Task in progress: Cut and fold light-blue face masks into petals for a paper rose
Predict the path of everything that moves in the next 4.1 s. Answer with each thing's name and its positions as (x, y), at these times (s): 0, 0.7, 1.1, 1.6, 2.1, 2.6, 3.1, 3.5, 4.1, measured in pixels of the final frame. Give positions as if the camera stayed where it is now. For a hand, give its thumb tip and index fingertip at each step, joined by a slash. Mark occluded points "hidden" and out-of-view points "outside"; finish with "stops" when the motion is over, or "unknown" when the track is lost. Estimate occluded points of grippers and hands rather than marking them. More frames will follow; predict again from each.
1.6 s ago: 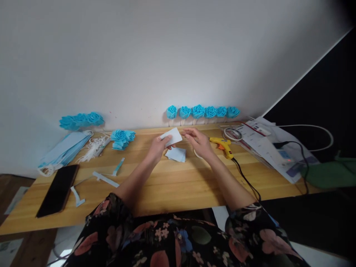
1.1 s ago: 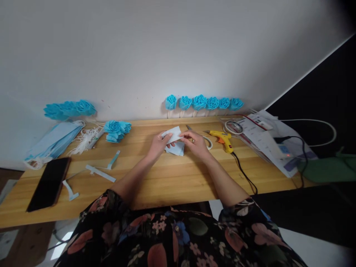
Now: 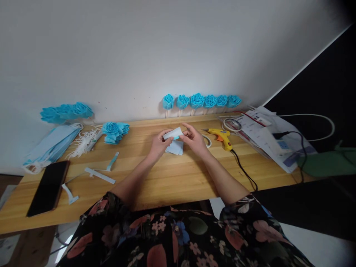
left hand: (174, 138)/(174, 132) (176, 135)/(175, 135) (176, 135)/(174, 143) (176, 135)/(173, 143) (172, 132)/(171, 139) (174, 135)/(171, 143) (176, 136)/(171, 145) (176, 137)/(175, 144) (176, 136)/(175, 144)
right hand: (179, 136)/(180, 125) (178, 138)/(176, 129) (177, 139)/(175, 130) (177, 138)/(175, 130) (182, 136)/(179, 124) (177, 142)/(173, 142) (178, 138)/(177, 139) (178, 138)/(179, 137) (179, 137)/(178, 128)

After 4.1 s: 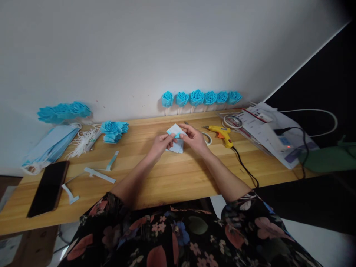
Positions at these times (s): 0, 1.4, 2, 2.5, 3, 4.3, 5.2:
folded light-blue mask piece: (176, 133) (178, 135) (180, 141) (178, 142) (177, 142) (178, 138) (179, 137)
right hand: (179, 135)/(178, 125) (177, 136)/(176, 134) (179, 135)/(179, 134) (181, 137)/(178, 137) (180, 138)/(177, 138) (177, 137)/(181, 140) (177, 137)/(181, 140)

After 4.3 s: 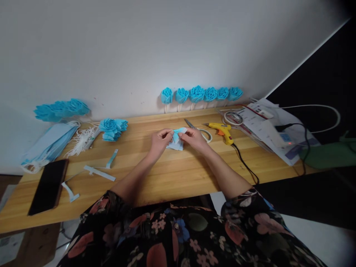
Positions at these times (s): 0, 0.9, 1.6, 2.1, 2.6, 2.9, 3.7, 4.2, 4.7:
folded light-blue mask piece: (178, 136) (179, 134) (177, 134) (178, 134) (179, 134) (178, 135) (170, 128) (164, 132) (165, 132)
left hand: (173, 132)/(173, 137) (176, 132)/(174, 137) (176, 133)/(174, 137) (176, 133)/(174, 139) (177, 133)/(175, 137) (178, 134)/(175, 138) (170, 129)/(166, 134) (165, 133)/(162, 138) (165, 134)/(162, 138)
right hand: (177, 134)/(181, 137) (177, 134)/(180, 138) (179, 131)/(182, 137) (177, 133)/(185, 138) (178, 134)/(183, 138) (178, 134)/(182, 138) (230, 129)/(229, 130) (222, 135)/(225, 131) (225, 140)/(226, 133)

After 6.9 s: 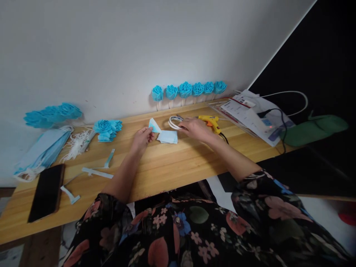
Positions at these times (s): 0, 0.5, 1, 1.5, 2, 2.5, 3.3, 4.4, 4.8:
folded light-blue mask piece: (154, 126) (154, 127) (155, 127) (155, 127) (155, 127) (157, 126) (154, 125) (149, 131) (161, 141)
stack of cut light-blue mask pieces: (168, 136) (168, 136) (167, 137) (167, 137) (168, 136) (158, 139) stops
white tape roll: (176, 122) (169, 122) stops
left hand: (156, 126)/(151, 132) (156, 127)/(152, 133) (157, 127)/(152, 133) (156, 128)/(152, 134) (157, 127)/(152, 133) (157, 127)/(155, 132) (155, 125)/(150, 131) (148, 133)/(145, 140) (162, 143)/(158, 148)
right hand: (178, 129)/(179, 130) (173, 128)/(171, 127) (173, 135)/(174, 135) (175, 133)/(173, 135) (174, 131)/(171, 132) (178, 126)/(181, 133) (176, 126)/(179, 132) (166, 126)/(164, 126) (162, 143)/(157, 134)

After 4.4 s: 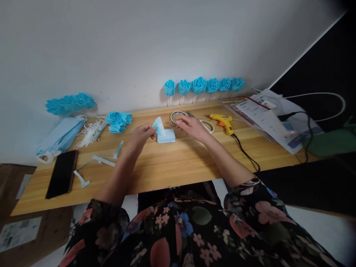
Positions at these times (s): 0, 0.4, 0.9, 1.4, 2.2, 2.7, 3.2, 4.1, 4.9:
folded light-blue mask piece: (159, 126) (169, 137) (177, 152) stops
white tape roll: (179, 118) (179, 118) (179, 118) (178, 118) (183, 107) (182, 108) (181, 110) (177, 124) (177, 119)
thin, nearly empty tape roll: hidden hidden hidden (175, 120) (164, 113) (157, 114) (159, 119) (156, 116) (156, 116)
left hand: (157, 128)/(154, 134) (170, 139)/(166, 143) (172, 127)/(171, 129) (170, 122)/(172, 123) (161, 120)/(164, 118) (157, 120)/(158, 119) (160, 123)/(159, 119) (165, 116)/(172, 119) (168, 117)/(169, 125)
right hand: (175, 122)/(173, 122) (170, 138)/(165, 129) (188, 128)/(184, 123) (180, 125)/(179, 126) (187, 111)/(185, 112) (190, 108)/(188, 111) (190, 110)/(186, 111) (187, 113)/(182, 121) (188, 117)/(183, 120)

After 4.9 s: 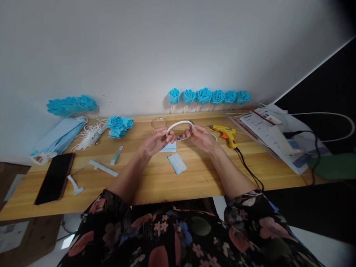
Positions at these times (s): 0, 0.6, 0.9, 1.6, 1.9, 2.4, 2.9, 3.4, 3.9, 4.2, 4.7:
white tape roll: (180, 131) (176, 129) (176, 130) (179, 131) (177, 131) (179, 132) (180, 133) (180, 129) (175, 126) (166, 121) (172, 127)
left hand: (171, 128)/(171, 136) (166, 122)/(171, 122) (170, 128)/(174, 129) (171, 136)/(170, 140) (170, 134)/(165, 140) (173, 133)/(174, 140) (173, 133)/(178, 136) (168, 126)/(172, 123) (168, 125)/(172, 125) (160, 118)/(164, 121) (162, 122)/(167, 127)
right hand: (192, 129)/(186, 131) (174, 141)/(171, 140) (175, 139)/(170, 138) (179, 136)/(171, 135) (182, 133)/(176, 132) (188, 128)/(178, 126) (189, 127)/(180, 126) (190, 129)/(183, 127) (175, 139)/(171, 136) (182, 131)/(175, 128) (227, 144)/(231, 136)

